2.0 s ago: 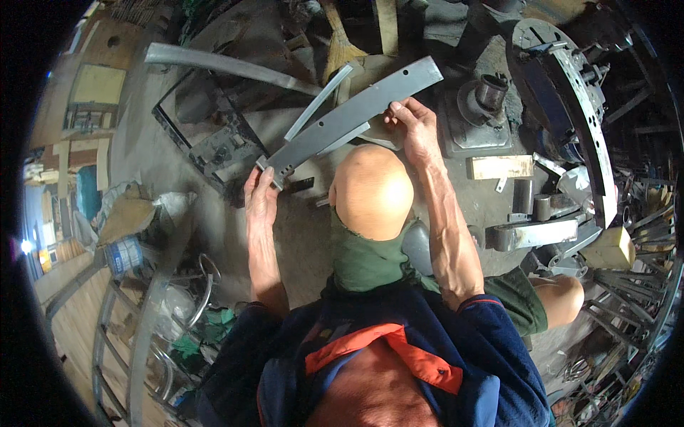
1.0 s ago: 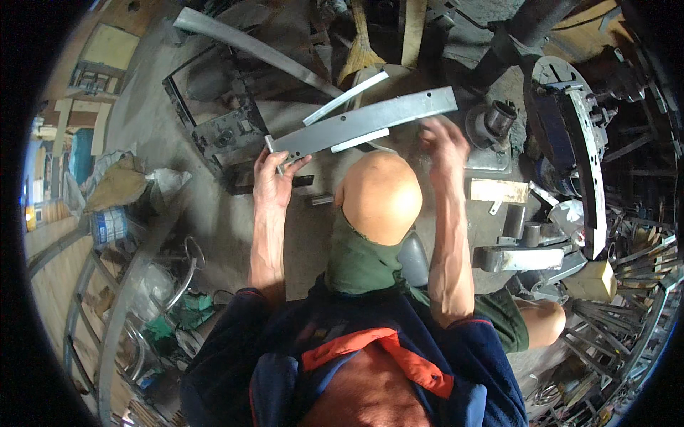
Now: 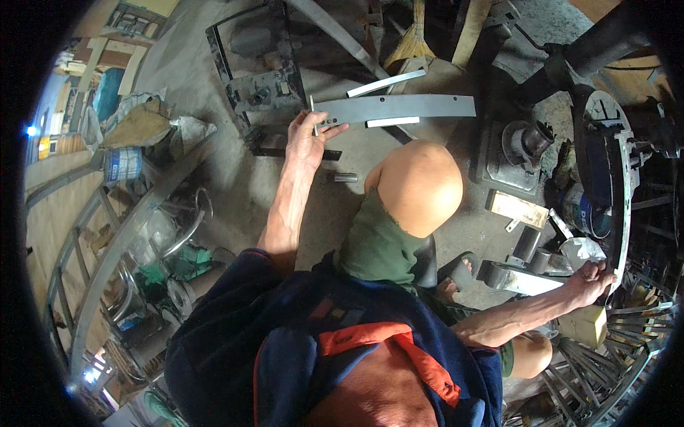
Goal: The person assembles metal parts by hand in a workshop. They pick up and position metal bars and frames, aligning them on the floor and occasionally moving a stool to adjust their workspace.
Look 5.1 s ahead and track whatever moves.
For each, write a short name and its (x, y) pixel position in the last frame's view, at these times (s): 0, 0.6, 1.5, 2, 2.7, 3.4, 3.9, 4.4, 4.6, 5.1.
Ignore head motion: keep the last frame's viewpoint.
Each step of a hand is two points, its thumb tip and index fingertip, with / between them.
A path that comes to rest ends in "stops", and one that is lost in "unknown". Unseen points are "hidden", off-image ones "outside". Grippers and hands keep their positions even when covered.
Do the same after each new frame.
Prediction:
grey steel bar bracket with holes: (391, 108) (387, 123) (310, 149) (330, 164) (354, 187) (338, 178) (336, 132) (340, 125) stops
left hand: (323, 113)/(319, 115) (309, 119)/(312, 115) (249, 157)/(249, 158) (287, 185)/(285, 184) (331, 235)/(323, 234) (306, 208)/(301, 205) (298, 126)/(285, 132) (298, 112)/(282, 118) (295, 114)/(287, 111) (291, 116)/(284, 106)
right hand: (616, 279)/(606, 269) (614, 221)/(609, 227) (556, 264)/(556, 259) (556, 274)/(555, 271) (558, 288)/(557, 286) (562, 287)/(561, 285) (563, 287)/(561, 287) (559, 297)/(557, 296) stops

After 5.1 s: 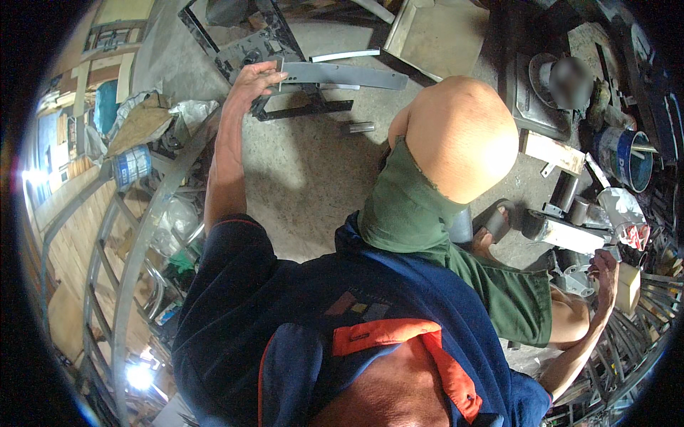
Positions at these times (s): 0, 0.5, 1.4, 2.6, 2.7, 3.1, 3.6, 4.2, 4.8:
grey steel bar bracket with holes: (341, 74) (341, 91) (343, 99) (357, 42) (357, 42) (351, 39) (345, 40) (341, 44) (331, 73)
left hand: (285, 73)/(278, 65) (291, 106)/(290, 100) (303, 117)/(290, 102) (331, 25)/(318, 11) (324, 20)/(308, 12) (313, 18)/(293, 20) (300, 19)/(285, 23) (292, 30)/(283, 33) (284, 83)/(280, 77)

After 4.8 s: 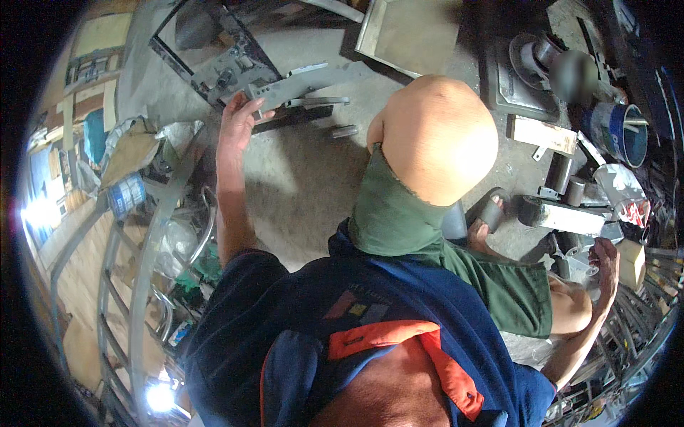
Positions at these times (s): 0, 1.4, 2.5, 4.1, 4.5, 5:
grey steel bar bracket with holes: (305, 83) (320, 3) outside hidden hidden hidden
left hand: (259, 100)/(254, 94) (275, 35)/(267, 31) outside outside outside (443, 67)/(455, 58)
right hand: (600, 244)/(597, 243) (601, 232)/(598, 232) (604, 227)/(600, 227) (602, 232)/(600, 231) (580, 138)/(578, 119) (496, 38)/(463, 34)

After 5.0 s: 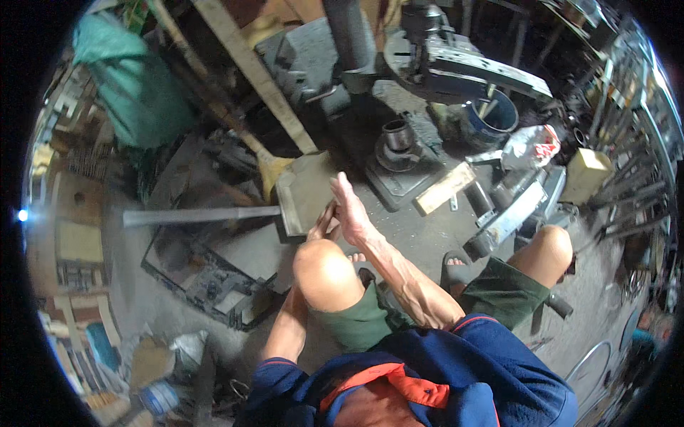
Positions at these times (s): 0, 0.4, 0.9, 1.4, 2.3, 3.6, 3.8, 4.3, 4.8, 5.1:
black welded metal frame: (212, 275) (212, 275) (212, 275) (203, 273) (202, 329) (246, 256) (262, 234) (354, 178) (376, 156) (373, 160)
left hand: (327, 218)/(335, 203) (272, 192)/(301, 177) (223, 288)/(222, 290) (148, 239)/(140, 238) (159, 327)/(150, 318) (181, 275)/(166, 255) (191, 249)/(177, 225) (286, 149)/(276, 129) (334, 123)/(315, 107) (335, 118)/(309, 104)
right hand: (339, 176)/(328, 184) (364, 226)/(376, 208) (478, 185)/(473, 186) (488, 183)/(484, 181) (476, 183)/(472, 181) (458, 194)/(455, 190) (453, 199)/(450, 195) (417, 219)/(415, 217) (416, 219)/(414, 215) (410, 188)/(417, 179)

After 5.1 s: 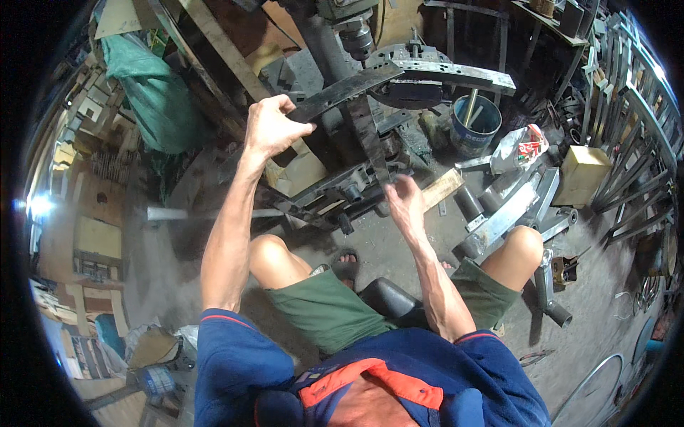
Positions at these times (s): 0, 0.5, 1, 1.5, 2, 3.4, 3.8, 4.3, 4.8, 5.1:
left hand: (306, 127)/(288, 118) (309, 114)/(292, 103) (308, 120)/(297, 106) (308, 112)/(293, 104) (306, 117)/(288, 107) (308, 122)/(291, 109) (305, 124)/(287, 114) (295, 129)/(281, 121) (289, 138)/(282, 130) (294, 147)/(287, 133)
right hand: (385, 188)/(394, 180) (377, 209)/(382, 203) (354, 175)/(358, 164) (363, 271)/(368, 267) (371, 248)/(375, 246) (407, 197)/(409, 196) (405, 195)/(407, 195) (419, 179)/(419, 179) (435, 170)/(434, 170) (439, 168)/(438, 167)

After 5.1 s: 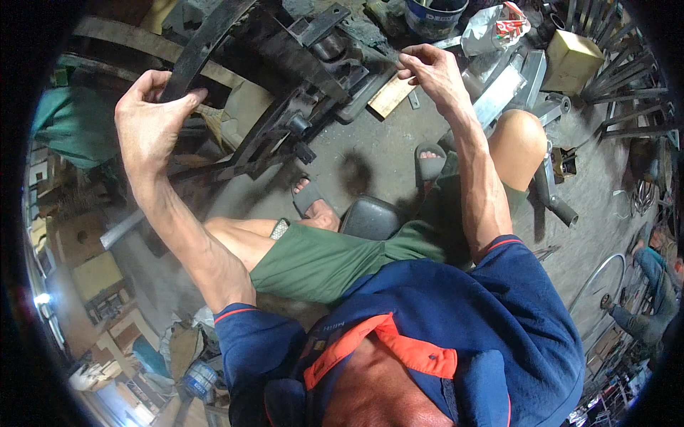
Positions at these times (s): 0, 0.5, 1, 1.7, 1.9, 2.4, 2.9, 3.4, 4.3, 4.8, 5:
black welded metal frame: (262, 91) (270, 92) (279, 93) (285, 83) (276, 81) (268, 86) (266, 94) (257, 98) (247, 103) (270, 91) (273, 88)
left hand: (196, 92)/(183, 81) (187, 110)/(175, 94) (213, 109)/(201, 81) (230, 80)/(212, 64) (222, 75)/(207, 63) (218, 78)/(201, 70) (229, 81)/(201, 67) (203, 89)/(192, 80) (197, 109)/(182, 94) (185, 105)/(179, 96) (184, 104)/(180, 88)
right hand: (403, 56)/(401, 55) (421, 53)/(419, 52) (423, 55)/(420, 54) (422, 61)/(421, 59) (416, 66)/(417, 64) (406, 65)/(408, 66) (435, 43)/(439, 45) (449, 50)/(459, 51) (444, 55)/(454, 54) (440, 49)/(448, 45) (438, 50)/(446, 46)

